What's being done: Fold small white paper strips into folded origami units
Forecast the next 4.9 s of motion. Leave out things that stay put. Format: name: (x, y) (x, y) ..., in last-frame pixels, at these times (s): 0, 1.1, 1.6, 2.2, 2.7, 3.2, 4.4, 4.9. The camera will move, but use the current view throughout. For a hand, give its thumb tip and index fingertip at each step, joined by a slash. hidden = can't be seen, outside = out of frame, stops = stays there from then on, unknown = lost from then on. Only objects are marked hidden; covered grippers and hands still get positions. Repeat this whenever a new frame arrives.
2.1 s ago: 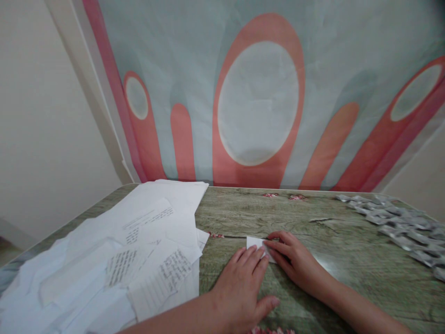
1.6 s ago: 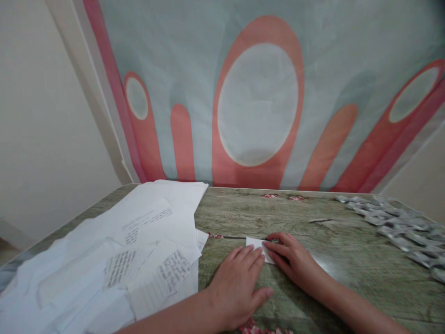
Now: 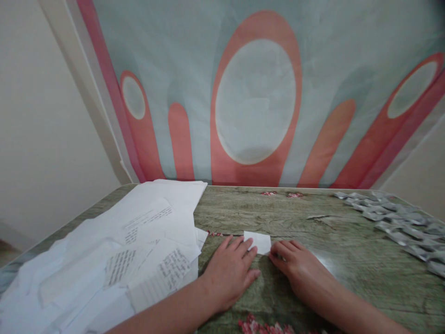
right hand: (277, 261)/(270, 262) (274, 262)/(265, 261) (273, 261)/(265, 260) (275, 263)/(263, 258) (277, 265)/(265, 256) (276, 260)/(266, 255) (268, 249)/(269, 255) (266, 245)/(271, 253)

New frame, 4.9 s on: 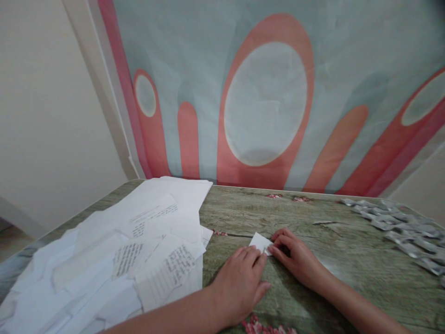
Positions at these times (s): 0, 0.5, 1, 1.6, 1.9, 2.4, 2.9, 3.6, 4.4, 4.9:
left hand: (271, 290)/(270, 258) (272, 288)/(269, 258) (272, 286)/(270, 259) (267, 276)/(269, 258) (269, 280)/(270, 256) (275, 283)/(268, 254) stops
right hand: (271, 247)/(275, 255) (271, 248)/(276, 254) (270, 247)/(276, 253) (270, 248)/(276, 254) (270, 248)/(276, 253) (271, 249)/(272, 239) (277, 248)/(278, 233) (282, 263)/(266, 257) (275, 269)/(267, 259) (274, 269)/(266, 258)

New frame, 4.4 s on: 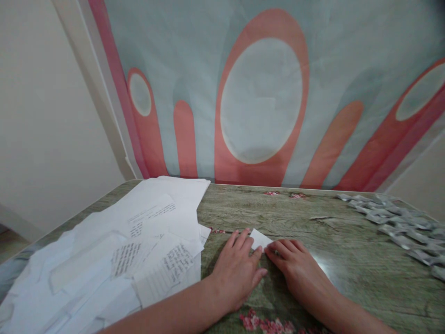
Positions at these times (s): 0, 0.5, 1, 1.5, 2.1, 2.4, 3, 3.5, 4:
right hand: (273, 264)/(264, 255) (271, 264)/(263, 254) (276, 266)/(264, 252) (280, 264)/(263, 252) (279, 263)/(260, 253) (279, 265)/(261, 257) (292, 272)/(262, 261) (300, 276)/(264, 256) (300, 279)/(262, 260)

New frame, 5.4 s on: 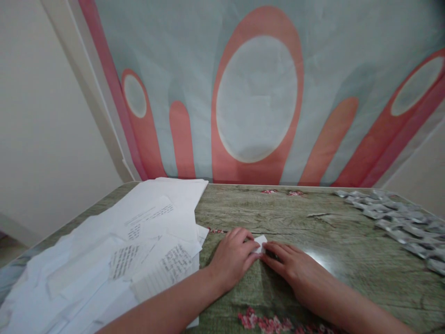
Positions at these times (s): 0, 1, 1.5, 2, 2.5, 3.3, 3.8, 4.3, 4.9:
small folded white paper: (259, 244) (256, 245) (255, 245) (254, 246) (252, 248) stops
left hand: (259, 256)/(261, 250) (253, 277)/(253, 244) (252, 250)/(249, 240) (249, 249)/(244, 242) (247, 252)/(243, 243) (246, 253)/(243, 244) (246, 254)/(244, 245) (247, 254)/(251, 243) (248, 255)/(252, 250)
right hand: (286, 270)/(259, 258) (285, 270)/(260, 257) (273, 275)/(257, 255) (272, 268)/(255, 258) (264, 270)/(252, 262) stops

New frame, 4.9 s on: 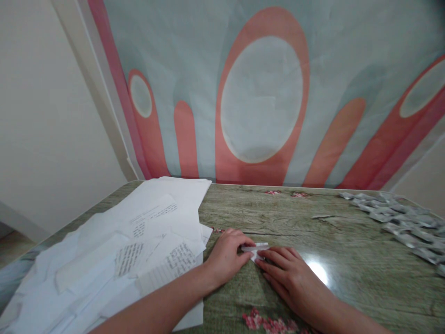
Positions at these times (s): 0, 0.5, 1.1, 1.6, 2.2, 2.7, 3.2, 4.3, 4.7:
left hand: (252, 255)/(256, 250) (252, 254)/(257, 252) (253, 254)/(259, 252) (253, 254)/(260, 252) (254, 257)/(259, 257) (263, 272)/(261, 257) (261, 271)/(258, 255) (251, 260)/(244, 260) (252, 258)/(248, 243)
right hand: (266, 272)/(253, 264) (267, 273)/(254, 265) (270, 272)/(260, 261) (268, 273)/(258, 261) (271, 268)/(262, 262) (263, 273)/(258, 255) (263, 275)/(259, 253) (271, 255)/(269, 260) (271, 255)/(269, 249)

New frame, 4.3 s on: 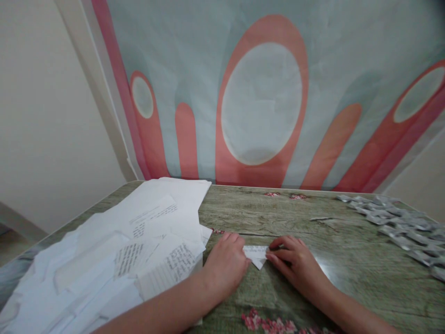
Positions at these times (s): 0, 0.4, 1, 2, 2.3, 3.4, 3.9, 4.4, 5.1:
small folded white paper: (257, 255) (257, 256) (257, 261) (261, 269) (263, 265) (261, 255) stops
left hand: (251, 261)/(244, 261) (252, 259)/(247, 244) (253, 267)/(249, 255) (256, 280)/(249, 265) (258, 266)/(253, 262) (256, 256)/(253, 258) (255, 254)/(251, 256) (255, 253)/(251, 254) (259, 256)/(255, 255)
right hand: (270, 256)/(268, 261) (270, 257)/(268, 250) (269, 260)/(265, 253) (272, 271)/(268, 260) (274, 263)/(272, 264) (271, 255)/(276, 263) (270, 254)/(274, 260) (270, 253)/(275, 259) (269, 256)/(270, 260)

